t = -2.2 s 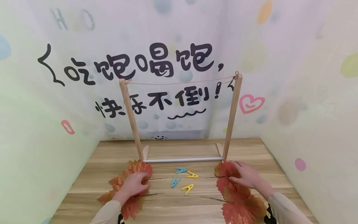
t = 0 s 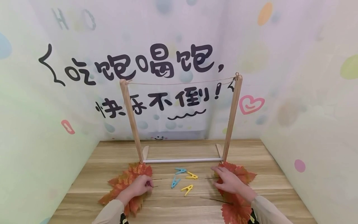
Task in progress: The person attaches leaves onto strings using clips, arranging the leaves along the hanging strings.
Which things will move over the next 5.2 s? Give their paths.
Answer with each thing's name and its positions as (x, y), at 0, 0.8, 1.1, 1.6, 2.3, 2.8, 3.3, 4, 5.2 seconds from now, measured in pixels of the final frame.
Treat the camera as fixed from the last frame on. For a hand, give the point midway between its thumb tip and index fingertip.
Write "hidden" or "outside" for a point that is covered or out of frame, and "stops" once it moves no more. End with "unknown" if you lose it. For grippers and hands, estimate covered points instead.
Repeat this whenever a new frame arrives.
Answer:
red-orange maple leaf: (121, 198) (138, 184) (141, 177) (144, 170) (145, 166) (149, 161) (153, 148) (151, 125) (152, 124)
yellow clothespin: (187, 189) (187, 189) (187, 189) (187, 189) (186, 191) (190, 187) (191, 184) (190, 179) (188, 143)
left hand: (152, 187) (152, 162) (153, 154) (153, 149) (154, 146) (155, 140) (155, 128) (149, 101) (149, 95)
right hand: (211, 175) (197, 180) (190, 183) (184, 189) (181, 193) (184, 190) (186, 186) (187, 181) (186, 142)

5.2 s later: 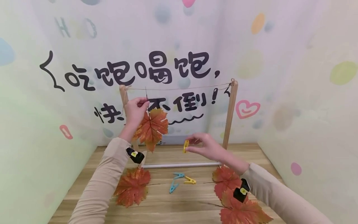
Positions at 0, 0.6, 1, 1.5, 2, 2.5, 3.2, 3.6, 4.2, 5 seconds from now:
yellow clothespin: (186, 146) (180, 116) (170, 103) (165, 90) (159, 83) (153, 82) (152, 86) stops
right hand: (184, 145) (180, 113) (171, 100) (168, 87) (163, 80) (158, 79) (155, 82) (155, 81) (159, 84) (178, 107)

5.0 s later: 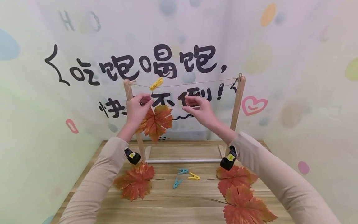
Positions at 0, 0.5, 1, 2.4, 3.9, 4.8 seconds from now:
left hand: (152, 99) (157, 116) (158, 134) (158, 170) (160, 175) (156, 163)
right hand: (183, 103) (190, 124) (195, 142) (193, 170) (190, 174) (188, 175)

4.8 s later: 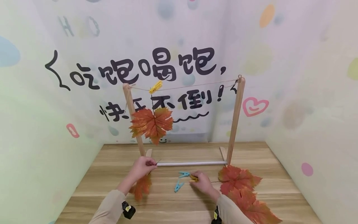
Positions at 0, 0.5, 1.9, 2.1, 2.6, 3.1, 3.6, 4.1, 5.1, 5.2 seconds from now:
red-orange maple leaf: (141, 185) (147, 184) (159, 157) (161, 154) (165, 149) (167, 144) (171, 138) (172, 129) (175, 125) (175, 125)
yellow clothespin: (194, 179) (193, 179) (195, 180) (196, 177) (195, 170) (195, 165) (195, 158) (195, 156) (192, 139) (192, 132)
left hand: (156, 166) (158, 163) (166, 138) (168, 135) (171, 129) (174, 123) (175, 113) (173, 101) (176, 97) (175, 97)
right hand: (190, 178) (188, 181) (192, 182) (193, 179) (193, 171) (194, 164) (195, 156) (196, 155) (192, 139) (192, 133)

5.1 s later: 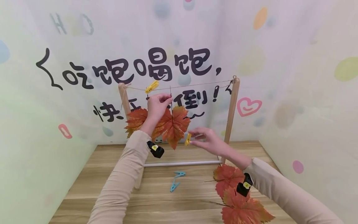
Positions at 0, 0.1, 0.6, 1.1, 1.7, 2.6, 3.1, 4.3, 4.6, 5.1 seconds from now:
yellow clothespin: (188, 139) (188, 132) (187, 101) (184, 82) (178, 82) (175, 84) stops
left hand: (172, 97) (171, 97) (171, 96) (171, 96) (172, 95) (172, 96) (172, 96) (169, 98) (172, 104) (179, 127)
right hand: (188, 139) (188, 133) (190, 98) (187, 81) (182, 78) (178, 80) (178, 80) (195, 104) (198, 115) (202, 139)

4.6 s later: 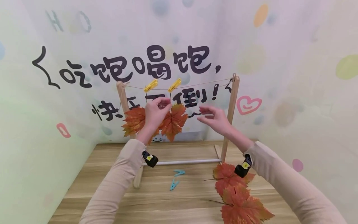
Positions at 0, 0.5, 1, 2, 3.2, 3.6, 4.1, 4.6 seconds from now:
red-orange maple leaf: (244, 206) (244, 206) (244, 206) (244, 206) (240, 212) (243, 211) (239, 205) (236, 201)
left hand: (171, 102) (178, 125) (179, 143) (175, 167) (172, 178) (175, 179) (177, 182) (177, 183)
right hand: (198, 113) (202, 137) (202, 158) (207, 191) (210, 199) (212, 191) (207, 183) (205, 182)

